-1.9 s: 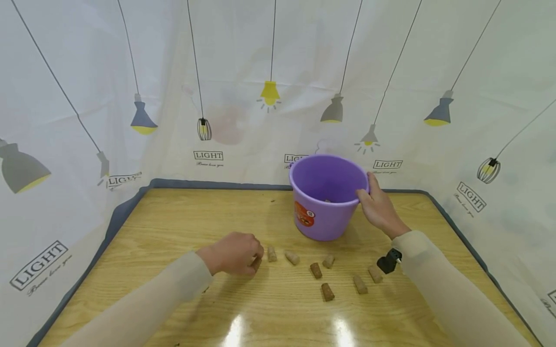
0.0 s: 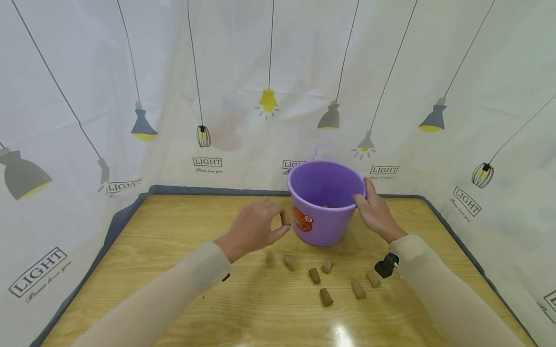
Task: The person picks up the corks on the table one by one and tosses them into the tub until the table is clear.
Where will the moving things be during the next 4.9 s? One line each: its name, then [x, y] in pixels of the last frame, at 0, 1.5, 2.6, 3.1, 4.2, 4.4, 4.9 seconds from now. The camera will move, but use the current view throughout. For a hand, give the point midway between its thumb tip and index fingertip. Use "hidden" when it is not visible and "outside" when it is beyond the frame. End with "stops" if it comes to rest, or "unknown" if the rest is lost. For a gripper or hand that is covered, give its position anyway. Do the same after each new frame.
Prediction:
dark brown cork: [285, 219] [313, 191] hidden hidden hidden hidden hidden
left hand: [286, 223] [314, 196] [323, 189] [319, 188] [297, 189] [291, 192] [285, 199]

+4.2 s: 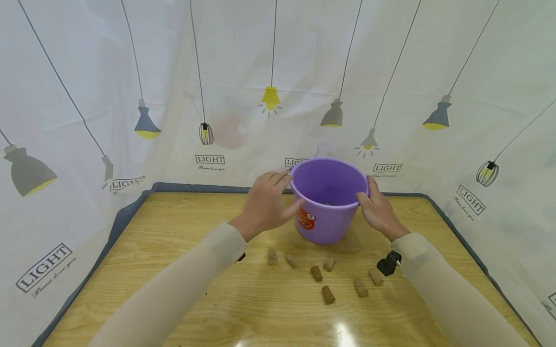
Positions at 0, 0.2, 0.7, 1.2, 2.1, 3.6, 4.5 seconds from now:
left hand: [299, 187] [294, 190] [287, 197] [284, 207] [282, 226] [275, 250] [273, 258]

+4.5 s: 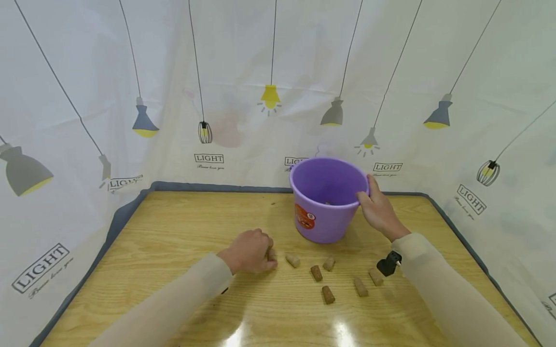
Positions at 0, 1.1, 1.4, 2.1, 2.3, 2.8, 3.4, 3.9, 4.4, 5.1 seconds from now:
light tan cork: [272, 254] [273, 249] [277, 244] [285, 230] [288, 224] [298, 213] [305, 201] [311, 194] [318, 190] [323, 186]
left hand: [273, 257] [276, 251] [278, 247] [287, 232] [291, 226] [301, 211] [305, 203] [310, 197] [317, 194] [322, 191]

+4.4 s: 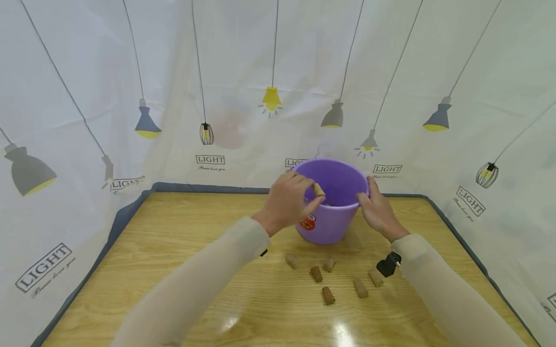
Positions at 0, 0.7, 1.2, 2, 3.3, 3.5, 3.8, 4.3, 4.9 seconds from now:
left hand: [317, 195] [323, 192] [324, 192] [325, 190] [318, 198] [316, 200] [314, 205] [308, 212] [301, 228]

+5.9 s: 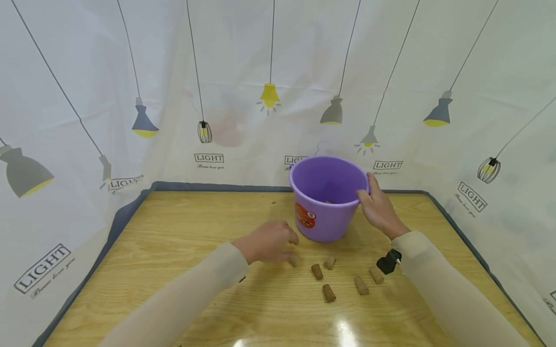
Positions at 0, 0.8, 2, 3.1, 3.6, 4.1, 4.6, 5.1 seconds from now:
light tan cork: [294, 259] [294, 260] [296, 259] [297, 248] [304, 237] [313, 224] [321, 205] [322, 192]
left hand: [297, 249] [295, 255] [295, 260] [301, 245] [305, 235] [312, 223] [320, 204] [321, 191]

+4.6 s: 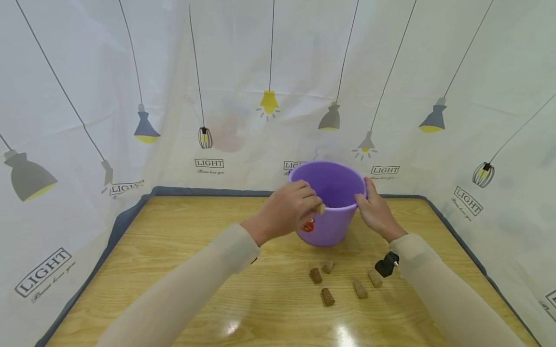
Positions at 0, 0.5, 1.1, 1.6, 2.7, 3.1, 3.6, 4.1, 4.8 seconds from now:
light tan cork: [319, 207] [320, 195] [323, 192] hidden hidden hidden hidden hidden hidden
left hand: [319, 207] [320, 194] [321, 193] [323, 189] [311, 178] [306, 175] [296, 170] [293, 171] [293, 175]

